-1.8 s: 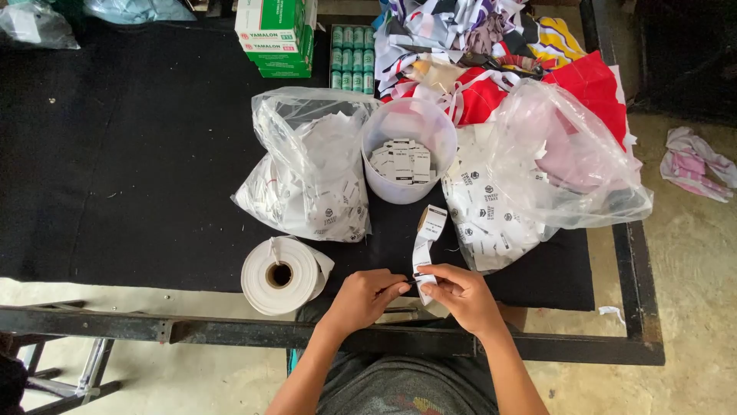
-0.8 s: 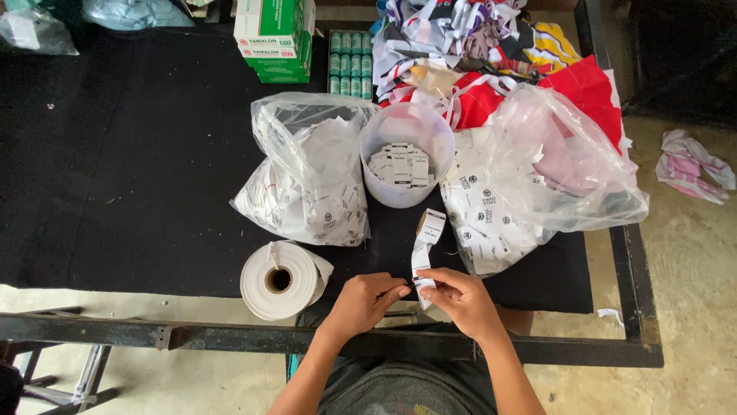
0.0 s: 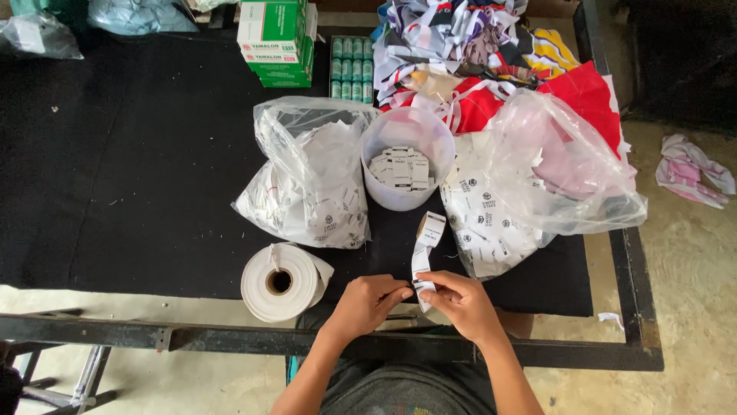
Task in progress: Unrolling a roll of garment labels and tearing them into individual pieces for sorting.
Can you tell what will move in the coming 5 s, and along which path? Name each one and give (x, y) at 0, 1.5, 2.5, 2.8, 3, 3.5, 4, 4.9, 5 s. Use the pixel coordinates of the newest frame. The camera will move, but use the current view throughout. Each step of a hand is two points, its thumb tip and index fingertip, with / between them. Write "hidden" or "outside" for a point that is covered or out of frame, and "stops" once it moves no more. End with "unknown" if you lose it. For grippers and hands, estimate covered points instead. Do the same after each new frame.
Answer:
green and red thread snips: (407, 285) hidden (403, 281) (392, 257) (391, 254) (386, 259) (379, 265) stops
cut white label pieces: hidden hidden hidden (444, 267) (447, 263) (438, 266) (421, 280) (407, 284) (411, 282)
left hand: (409, 291)/(399, 304) (415, 294)/(396, 306) (406, 291)/(403, 280) (395, 264)/(388, 246) (396, 260)/(387, 247) (392, 254)/(389, 269) (414, 292)/(417, 300) (394, 274)/(399, 270) (392, 277)/(397, 270)
right hand: (423, 295)/(416, 277) (422, 296)/(415, 276) (425, 293)/(422, 272) (438, 280)/(439, 264) (442, 275)/(441, 262) (431, 281)/(431, 267) (423, 301)/(414, 291) (421, 300)/(416, 295) (428, 296)/(425, 291)

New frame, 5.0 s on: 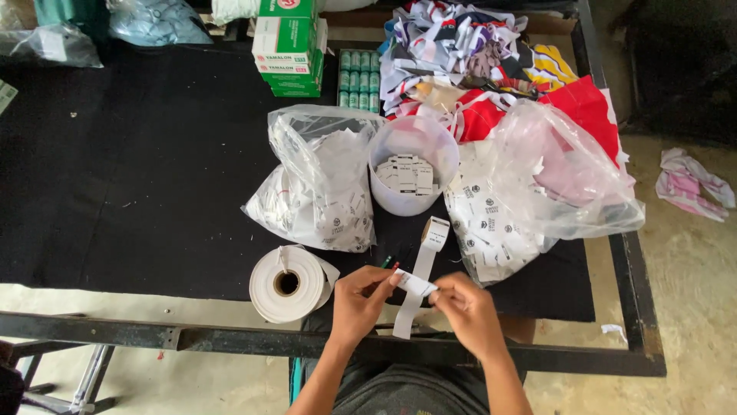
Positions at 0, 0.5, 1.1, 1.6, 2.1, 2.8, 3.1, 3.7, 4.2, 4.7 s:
cut white label pieces: (416, 284) (438, 159) hidden hidden hidden hidden hidden hidden hidden hidden
left hand: (397, 277)/(402, 272) (403, 309)/(398, 319) (407, 305)/(393, 325) (407, 304)/(390, 324) (388, 296)/(388, 285) (413, 301)/(427, 290) (425, 303)/(423, 298) (416, 291)/(409, 271) (416, 294)/(417, 268) (415, 294)/(413, 284)
right hand: (432, 298)/(429, 294) (452, 160)/(439, 145) (417, 159)/(403, 166) (415, 142)/(393, 135) (407, 322)/(392, 314) (425, 318)/(421, 323) (436, 285)/(434, 285) (427, 295)/(429, 277) (440, 285)/(433, 279) (437, 284)/(430, 268)

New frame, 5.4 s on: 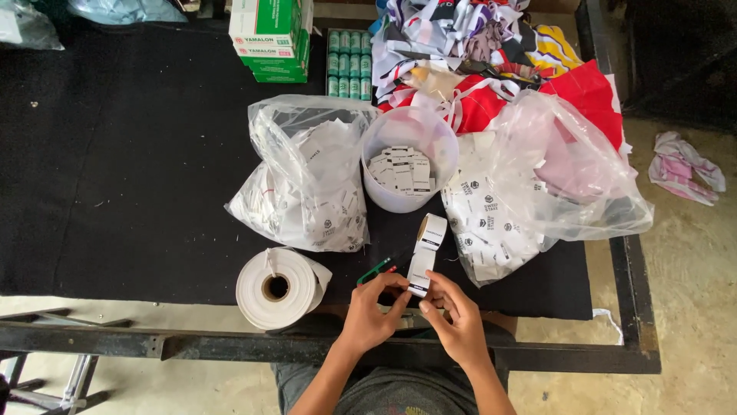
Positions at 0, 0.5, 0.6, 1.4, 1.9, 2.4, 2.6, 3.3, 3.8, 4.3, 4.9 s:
right hand: (423, 304)/(425, 273) (428, 296)/(425, 274) (428, 296)/(424, 276) (422, 298)/(417, 282) (420, 298)/(418, 283) (422, 297)/(417, 286) stops

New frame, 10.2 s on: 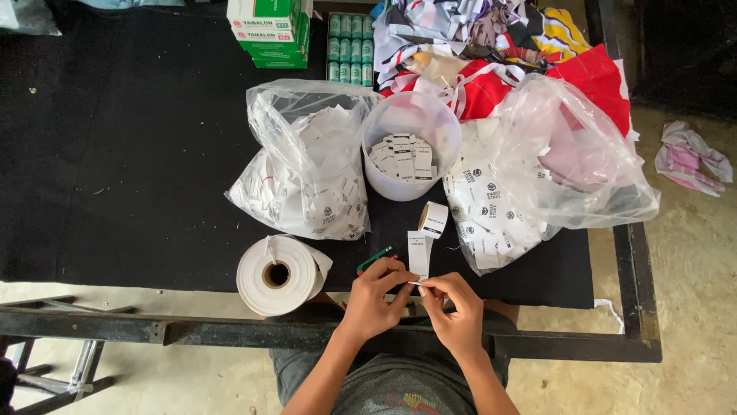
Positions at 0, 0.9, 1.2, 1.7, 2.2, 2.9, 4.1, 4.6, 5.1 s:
left hand: (410, 283)/(418, 276) (402, 287)/(424, 277) (408, 291)/(433, 281) (409, 288)/(427, 277) (411, 280)/(422, 266) (409, 280)/(418, 265) (417, 291)/(420, 291) (418, 306)/(423, 310) (418, 309)/(422, 316)
right hand: (422, 290)/(420, 285) (420, 297)/(417, 300) (420, 298)/(419, 303) (423, 298)/(421, 302) (444, 288)/(442, 286) (438, 298)/(436, 282) (425, 299)/(423, 295) (431, 273)/(436, 270) (430, 273)/(436, 274)

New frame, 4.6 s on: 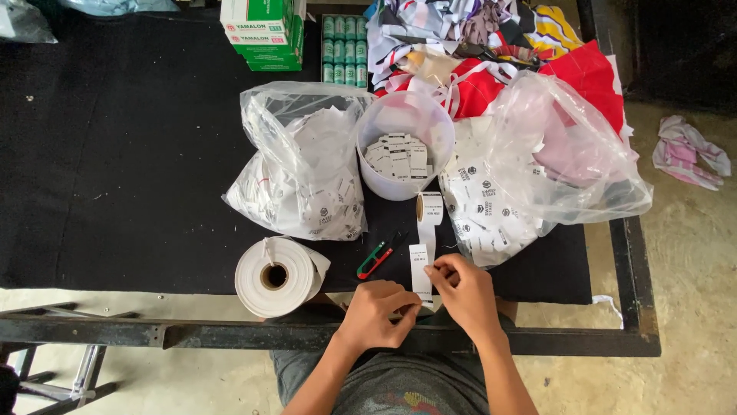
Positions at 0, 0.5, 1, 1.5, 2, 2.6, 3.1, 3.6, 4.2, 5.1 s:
left hand: (414, 304)/(420, 309) (415, 307)/(419, 315) (417, 310)/(419, 317) (415, 309)/(417, 321) (417, 310)/(417, 322) (421, 310)/(422, 316) (425, 308)/(426, 312) (425, 307)/(425, 304) (430, 299)/(429, 296) (417, 282)/(422, 279)
right hand: (427, 271)/(432, 269) (427, 272)/(433, 272) (423, 267)/(429, 260) (417, 266)/(427, 263) (425, 263)/(429, 268) (429, 266)/(433, 260) (435, 267)/(441, 259) (434, 321)/(428, 311) (438, 306)/(436, 300) (436, 287)/(434, 291)

